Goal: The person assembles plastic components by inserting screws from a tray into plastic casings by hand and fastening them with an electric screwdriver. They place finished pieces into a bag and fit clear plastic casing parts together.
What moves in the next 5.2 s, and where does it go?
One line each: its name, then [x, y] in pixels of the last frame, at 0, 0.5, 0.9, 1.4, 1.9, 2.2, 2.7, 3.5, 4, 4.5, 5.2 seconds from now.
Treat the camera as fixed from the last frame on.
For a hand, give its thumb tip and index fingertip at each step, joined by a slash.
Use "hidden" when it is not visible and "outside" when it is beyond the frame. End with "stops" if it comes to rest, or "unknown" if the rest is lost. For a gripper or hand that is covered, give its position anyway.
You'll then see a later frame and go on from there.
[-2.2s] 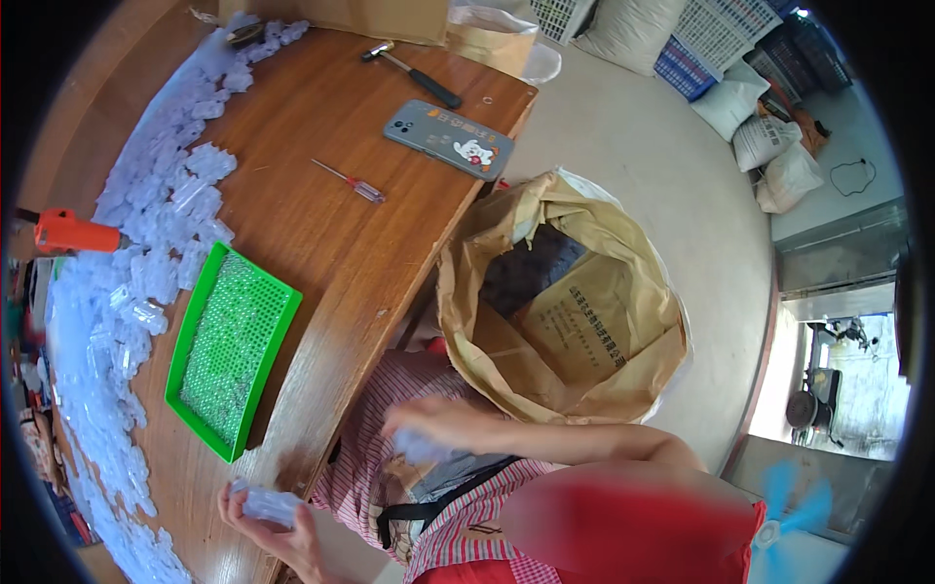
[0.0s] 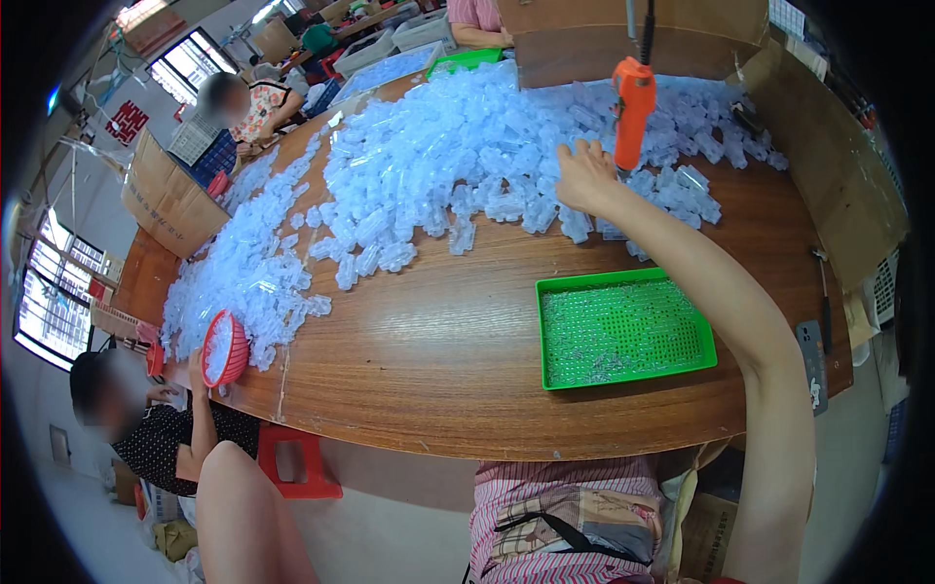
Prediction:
clear plastic casing: hidden hidden hidden hidden hidden hidden hidden hidden [532, 210] [540, 388] [606, 395]
pile of clear plastic casings: [489, 153] [468, 160] [479, 163] [456, 165] [465, 170] [508, 168] [508, 179] [493, 176] [509, 201] stops
orange electric screwdriver: [633, 112] [697, 184] [712, 158] [672, 154] [691, 145] [747, 166] [772, 183] [673, 167] [645, 194] stops
right hand: [566, 181]/[564, 153] [527, 164]/[548, 136] [516, 171]/[527, 174] [533, 127]/[556, 106] [514, 148]/[525, 135] [578, 101]/[584, 105] [586, 140]/[607, 135] [577, 211]/[571, 170] [567, 301]/[544, 282] [540, 423]/[547, 361] [621, 421]/[617, 370]

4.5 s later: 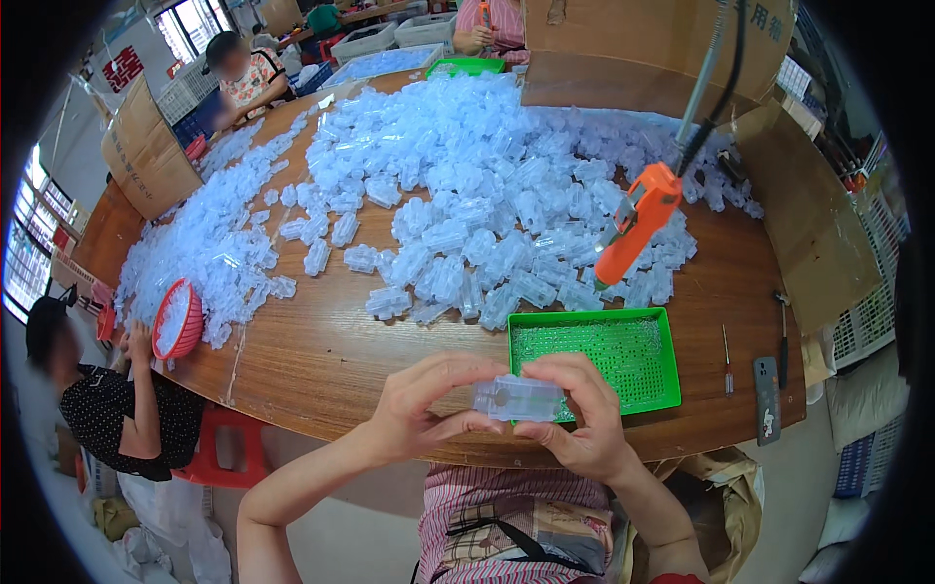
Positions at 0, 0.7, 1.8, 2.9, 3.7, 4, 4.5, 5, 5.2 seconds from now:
clear plastic casing: [519, 399] [582, 410] [570, 417] [574, 429] [578, 439] [574, 437] [593, 417] [590, 400] [581, 396]
left hand: [492, 418]/[495, 372] [560, 444]/[556, 383] [552, 452]/[549, 397] [533, 439]/[569, 407] [565, 461]/[576, 418] [563, 457]/[573, 417] [585, 440]/[582, 386] [562, 419]/[579, 396] [550, 428]/[560, 402]
right hand: [516, 434]/[529, 372] [596, 436]/[592, 387] [568, 438]/[588, 380] [591, 446]/[561, 393] [638, 422]/[553, 384] [615, 429]/[555, 390] [609, 433]/[606, 380] [616, 416]/[605, 370] [616, 416]/[594, 374]

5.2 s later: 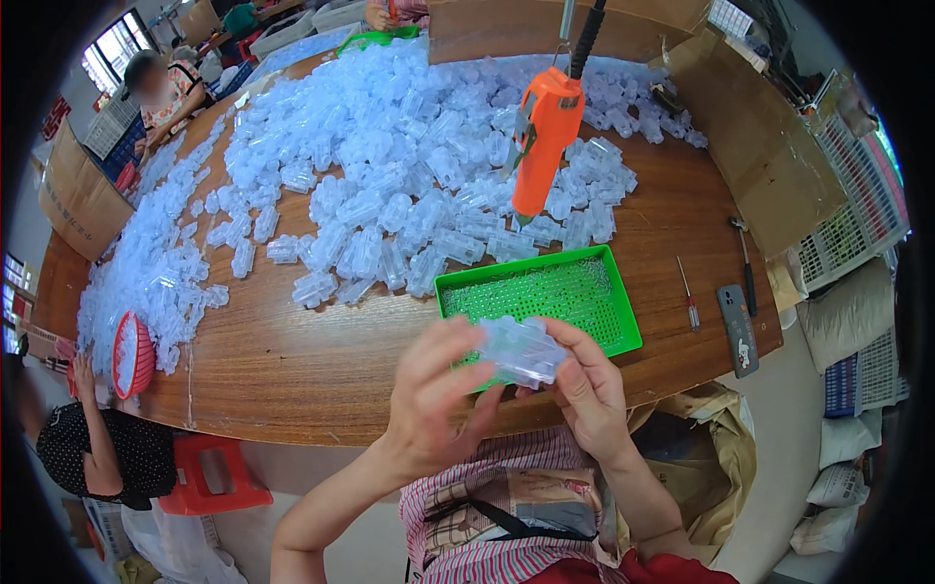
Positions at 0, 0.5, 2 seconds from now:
clear plastic casing: [520, 352] [512, 368] [479, 399]
left hand: [492, 391]/[490, 362] [467, 374]/[467, 319] [491, 421]/[480, 359]
right hand: [562, 368]/[532, 325] [558, 371]/[545, 323] [507, 370]/[468, 363]

